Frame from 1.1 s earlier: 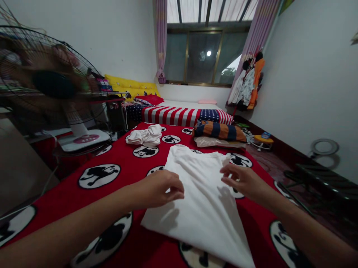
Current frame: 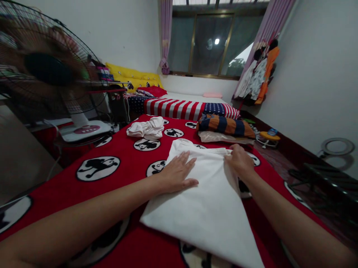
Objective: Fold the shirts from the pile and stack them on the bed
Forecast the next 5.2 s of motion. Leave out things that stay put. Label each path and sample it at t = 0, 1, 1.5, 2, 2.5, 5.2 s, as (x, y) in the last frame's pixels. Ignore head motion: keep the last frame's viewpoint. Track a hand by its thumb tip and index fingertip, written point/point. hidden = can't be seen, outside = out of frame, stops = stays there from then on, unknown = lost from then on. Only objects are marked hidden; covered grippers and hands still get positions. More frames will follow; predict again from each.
white T-shirt with blue print: (202, 198) (198, 190) (197, 189) (196, 191) (194, 194) hidden
left hand: (199, 181)/(196, 159) (192, 155)/(188, 145) (186, 150)/(188, 144) (185, 154)/(184, 146) (180, 151)/(179, 144) (169, 142)/(172, 141)
right hand: (226, 154)/(227, 150) (214, 156)/(220, 149) (215, 153)/(217, 146) (217, 155)/(222, 148) (213, 158)/(218, 150) unknown

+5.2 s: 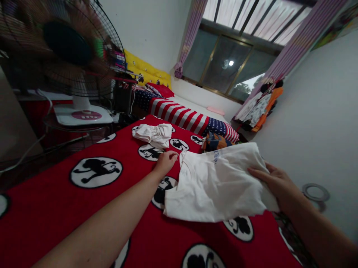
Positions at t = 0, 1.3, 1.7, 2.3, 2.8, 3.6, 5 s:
white T-shirt with pink print: (154, 134) (154, 134) (154, 134) (154, 134) (154, 134) (155, 138) (200, 200)
left hand: (176, 156)/(179, 155) (175, 158)/(179, 155) (176, 160)/(180, 158) (176, 160)/(180, 158) (158, 149)/(161, 140) (165, 157)/(166, 158) (188, 183)/(188, 174)

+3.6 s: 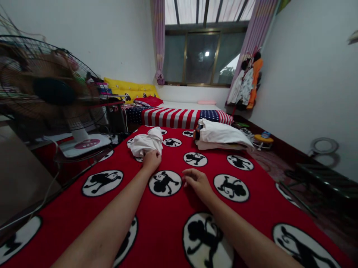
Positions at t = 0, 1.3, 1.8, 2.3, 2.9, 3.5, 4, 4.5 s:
white T-shirt with pink print: (146, 143) (193, 180) (190, 178) (187, 175) (191, 182) (183, 176) (198, 164) (192, 167)
left hand: (159, 155)/(160, 157) (175, 167)/(176, 161) (175, 168)/(174, 170) (155, 147)/(154, 148) (188, 173)/(192, 169) (137, 151)/(135, 152) (134, 143)/(133, 141) (177, 169)/(176, 166)

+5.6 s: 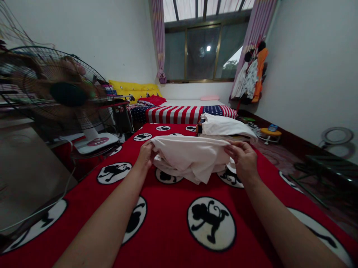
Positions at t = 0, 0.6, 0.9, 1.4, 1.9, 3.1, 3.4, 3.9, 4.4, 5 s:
white T-shirt with pink print: (190, 156) (185, 152) (187, 186) (185, 191) (179, 199) (169, 191) (195, 171) (202, 172) (199, 173) (200, 165)
left hand: (158, 142)/(157, 141) (151, 139)/(151, 138) (150, 141)/(153, 138) (162, 144)/(163, 144) (181, 159)/(180, 145) (157, 139)/(159, 136) (156, 142)/(157, 139) (171, 148)/(171, 150) (169, 153)/(174, 145) (161, 134)/(161, 133)
right hand: (231, 146)/(235, 144) (217, 150)/(215, 150) (232, 174)/(215, 174) (236, 162)/(239, 164) (185, 183)/(183, 186) (184, 186)/(179, 174) (243, 146)/(244, 144) (192, 173)/(190, 166) (205, 222)/(194, 223) (244, 145)/(242, 142)

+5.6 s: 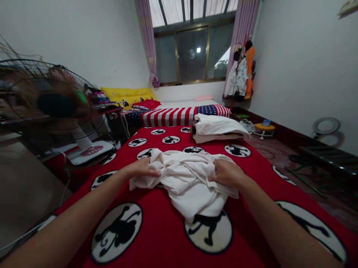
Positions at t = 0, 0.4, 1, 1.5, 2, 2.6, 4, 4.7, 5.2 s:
white T-shirt with pink print: (189, 179) (184, 179) (186, 163) (184, 165) (195, 183) (189, 205) (201, 186) (188, 188) (191, 190)
right hand: (211, 176)/(214, 168) (218, 165)/(220, 166) (222, 144)/(224, 140) (218, 187)/(210, 183) (280, 161)/(269, 158) (230, 165)/(229, 163) (229, 144)/(231, 141) (206, 184)/(202, 183) (211, 173)/(214, 173)

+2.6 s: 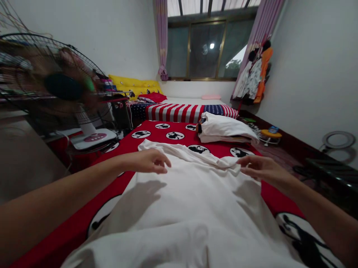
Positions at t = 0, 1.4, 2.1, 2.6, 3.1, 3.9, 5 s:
white T-shirt with pink print: (190, 205) (202, 185) (189, 187) (192, 189) (205, 189) (205, 185) (190, 185)
left hand: (166, 174)/(171, 168) (194, 149)/(192, 143) (193, 149)/(192, 144) (193, 149)/(192, 143) (193, 150)/(192, 143) (195, 151)/(197, 147) (152, 143)/(148, 144)
right hand: (238, 168)/(235, 166) (236, 146)/(238, 144) (210, 185)/(205, 184) (216, 175)/(218, 175) (276, 163)/(278, 163) (239, 148)/(242, 149) (209, 166)/(211, 157)

